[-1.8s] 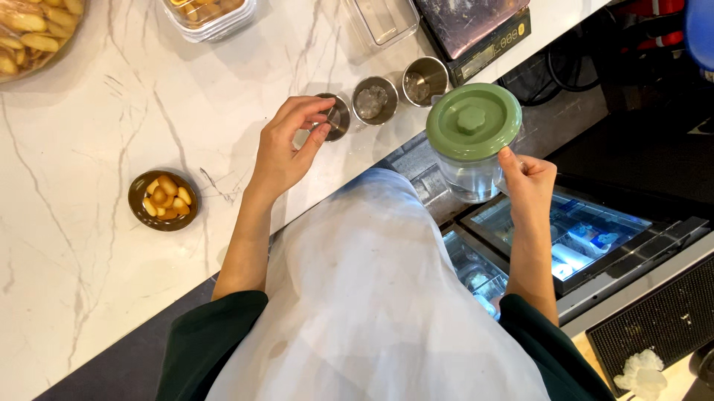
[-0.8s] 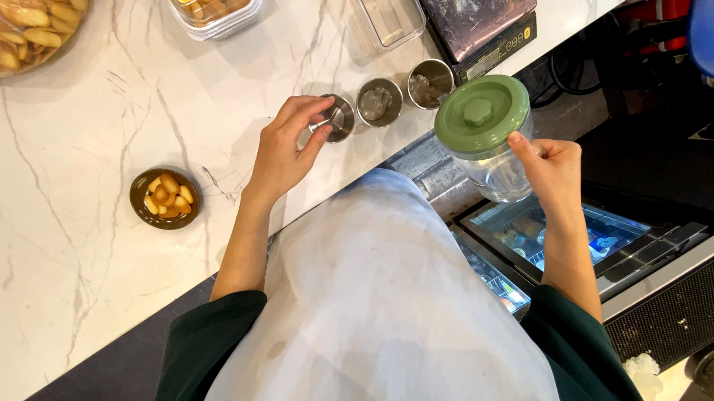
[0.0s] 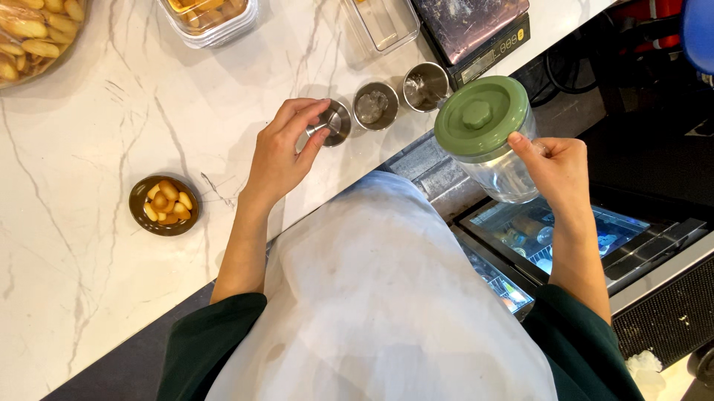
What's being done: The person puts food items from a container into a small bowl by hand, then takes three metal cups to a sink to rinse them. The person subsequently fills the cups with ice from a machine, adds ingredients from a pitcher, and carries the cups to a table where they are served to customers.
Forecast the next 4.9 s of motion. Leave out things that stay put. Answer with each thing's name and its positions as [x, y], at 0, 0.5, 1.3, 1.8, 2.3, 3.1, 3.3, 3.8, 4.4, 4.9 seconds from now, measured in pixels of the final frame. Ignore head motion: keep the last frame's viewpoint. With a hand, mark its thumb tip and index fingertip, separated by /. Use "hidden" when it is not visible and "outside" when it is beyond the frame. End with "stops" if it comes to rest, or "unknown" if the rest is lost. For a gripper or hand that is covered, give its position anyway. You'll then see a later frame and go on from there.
clear pitcher with green lid: [490, 137] [487, 137] [480, 133] [438, 145] stops
left hand: [328, 132]/[329, 104] [331, 132]/[331, 102] [313, 134]/[315, 106] [310, 138]/[311, 112] [301, 139]/[300, 113] [294, 139]/[296, 112] [297, 139]/[297, 112] [295, 137]/[295, 111] [290, 138]/[290, 113] [288, 139]/[288, 114]
right hand: [514, 136]/[525, 168] [511, 135]/[519, 164] [510, 146]/[514, 177] [470, 153]/[490, 187] [461, 154]/[485, 187] [457, 154]/[475, 185] [457, 153]/[477, 185] [459, 151]/[485, 185] [460, 150]/[484, 183] [467, 163]/[480, 195]

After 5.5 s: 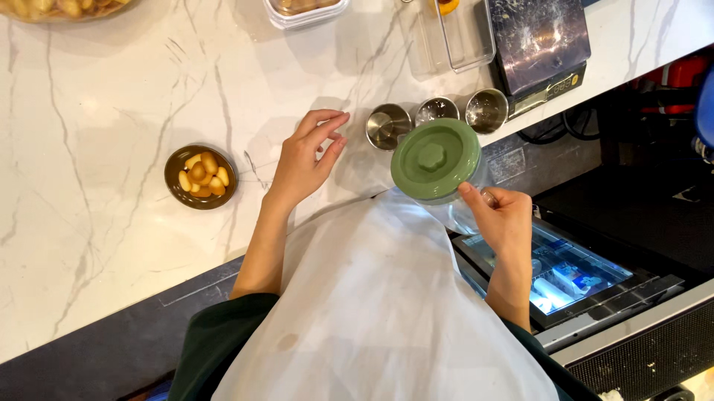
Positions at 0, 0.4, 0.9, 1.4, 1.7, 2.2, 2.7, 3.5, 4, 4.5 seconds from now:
clear pitcher with green lid: [443, 174] [431, 172] [432, 172] [435, 170] [434, 169] [436, 168] [458, 170] outside outside outside
left hand: [342, 142]/[348, 118] [342, 142]/[346, 116] [334, 140]/[338, 115] [336, 139]/[340, 115] [335, 138]/[338, 116] [334, 139]/[337, 116] [333, 141]/[337, 118] [335, 134]/[336, 111] [330, 135]/[323, 112] [365, 153]/[359, 109]
right hand: [465, 185]/[486, 218] [454, 182]/[480, 217] [452, 182]/[485, 216] [453, 180]/[485, 213] [455, 178]/[486, 212] [456, 178]/[486, 211] [494, 195]/[510, 224] outside outside outside

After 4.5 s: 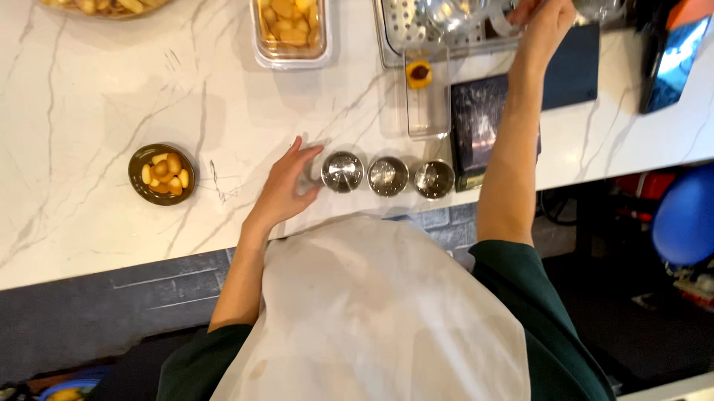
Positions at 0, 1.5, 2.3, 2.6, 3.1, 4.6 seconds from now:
clear pitcher with green lid: [457, 13] hidden outside outside hidden hidden
small metal cup: [341, 172] [356, 211] [338, 222] [256, 277] outside outside
small metal cup: [387, 176] [390, 174] [359, 181] [269, 225] outside outside
small metal cup: [433, 178] [398, 216] [386, 218] [312, 255] [50, 363] outside
left hand: [317, 188]/[319, 148] [351, 229]/[366, 191] [339, 243]/[346, 202] [269, 295]/[261, 254] outside/[20, 382] outside
right hand: outside/[530, 10] [391, 234]/[397, 190] [393, 234]/[382, 186] [336, 259]/[313, 211] [125, 339]/[73, 308] outside

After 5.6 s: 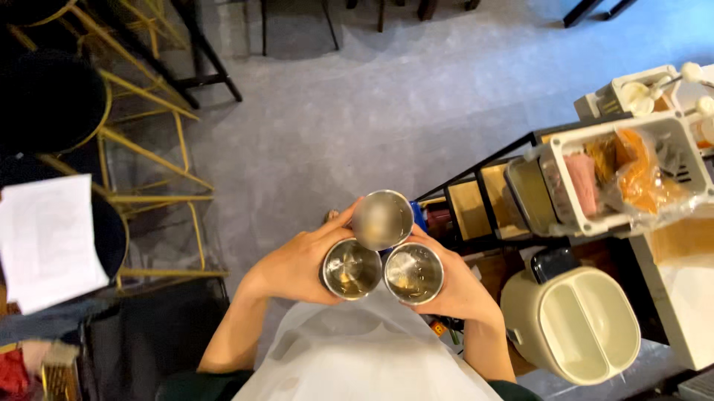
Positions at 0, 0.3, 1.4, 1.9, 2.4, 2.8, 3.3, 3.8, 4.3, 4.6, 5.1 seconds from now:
small metal cup: [351, 270] outside outside outside outside outside outside outside outside hidden hidden
small metal cup: [383, 219] [377, 44] outside outside outside outside outside outside outside hidden hidden
small metal cup: [413, 274] [401, 96] outside outside outside outside outside outside outside outside outside
left hand: [347, 296]/[362, 240] [340, 103]/[358, 60] outside outside outside outside outside outside outside outside outside
right hand: [401, 303]/[394, 239] [387, 117]/[385, 72] outside outside outside outside outside outside outside outside outside

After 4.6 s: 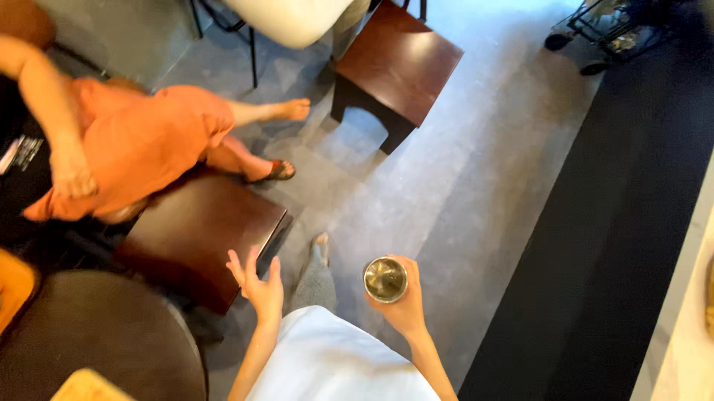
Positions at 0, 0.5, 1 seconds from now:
small metal cup: [385, 280] [420, 86] outside
left hand: [277, 261]/[253, 249] [331, 96]/[332, 99] [383, 57]/[382, 55]
right hand: [366, 294]/[386, 263] [403, 103]/[422, 75] outside

